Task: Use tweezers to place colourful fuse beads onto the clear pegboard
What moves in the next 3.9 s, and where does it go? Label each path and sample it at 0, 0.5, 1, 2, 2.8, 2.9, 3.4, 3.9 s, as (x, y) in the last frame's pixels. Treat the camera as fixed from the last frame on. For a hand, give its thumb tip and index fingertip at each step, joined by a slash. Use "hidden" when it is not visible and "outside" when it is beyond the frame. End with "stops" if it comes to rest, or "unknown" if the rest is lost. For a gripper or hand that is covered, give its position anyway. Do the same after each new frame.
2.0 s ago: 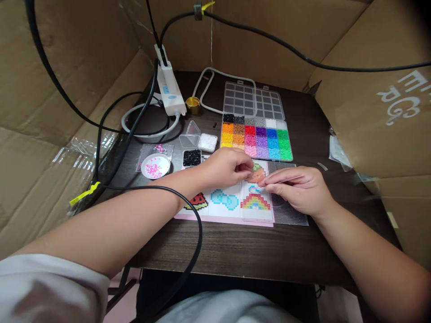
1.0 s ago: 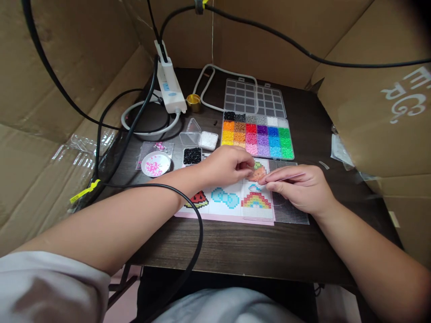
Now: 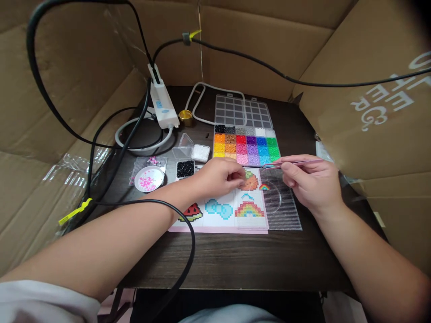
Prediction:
pink tweezers: (288, 162) (300, 157) (284, 167) (270, 183) stops
right hand: (280, 164)/(277, 162) (288, 155)/(283, 160) (273, 170)/(270, 168) (255, 189)/(252, 188) (254, 189)/(252, 188) (255, 189)/(253, 188) (255, 189)/(254, 188) (257, 186)/(255, 186)

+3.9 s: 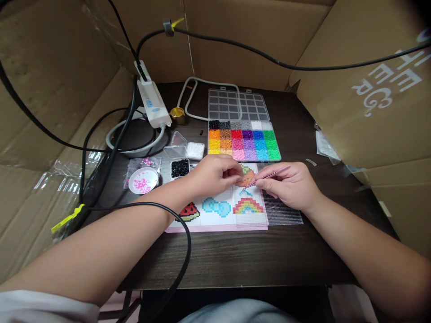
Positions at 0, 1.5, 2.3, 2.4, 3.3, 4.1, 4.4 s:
pink tweezers: (268, 176) (305, 134) (304, 132) (304, 133) (301, 130) (292, 138) (290, 139)
right hand: (253, 182)/(251, 182) (299, 130)/(301, 134) (303, 125)/(300, 127) (301, 125)/(300, 127) (294, 126)/(291, 126) (277, 138)/(272, 139) (276, 137)/(271, 139)

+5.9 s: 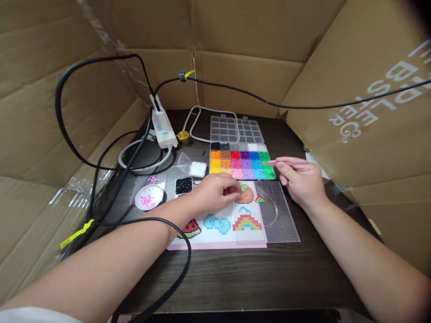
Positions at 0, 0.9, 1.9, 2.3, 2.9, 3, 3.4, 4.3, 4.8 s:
pink tweezers: (286, 162) (268, 202) (266, 202) (266, 202) (267, 202) (267, 202) (267, 202) (267, 202) (268, 206)
right hand: (275, 162)/(272, 164) (257, 210)/(252, 208) (254, 210)/(250, 207) (255, 210)/(252, 208) (257, 210)/(253, 208) (257, 210)/(254, 209) (256, 210)/(252, 208) (256, 210)/(250, 207) (257, 214)/(251, 211)

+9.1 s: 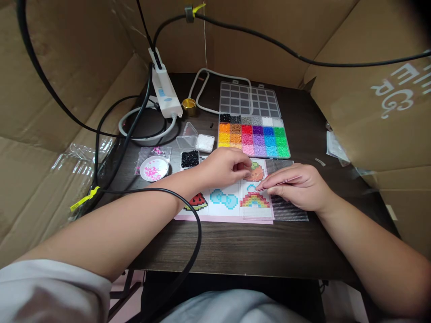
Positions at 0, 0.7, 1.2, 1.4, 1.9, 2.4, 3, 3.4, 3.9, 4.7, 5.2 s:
pink tweezers: (279, 181) (279, 181) (279, 180) (280, 179) (280, 180) (288, 166) (296, 151) stops
right hand: (266, 192)/(261, 189) (265, 189)/(261, 186) (266, 187)/(262, 184) (266, 188)/(262, 184) (265, 187)/(261, 183) (280, 171)/(273, 166) (294, 150)/(290, 151) (293, 150)/(289, 151) stops

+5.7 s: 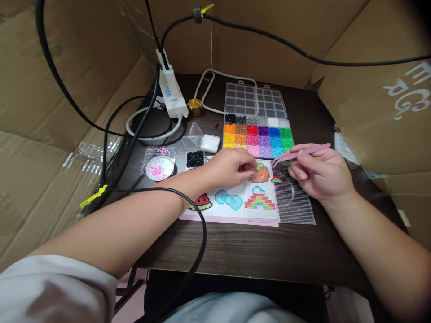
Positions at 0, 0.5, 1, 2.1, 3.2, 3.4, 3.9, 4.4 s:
right hand: (296, 152)/(293, 152) (297, 152)/(292, 152) (297, 152)/(293, 152) (299, 151)/(295, 141) (296, 154)/(304, 131) stops

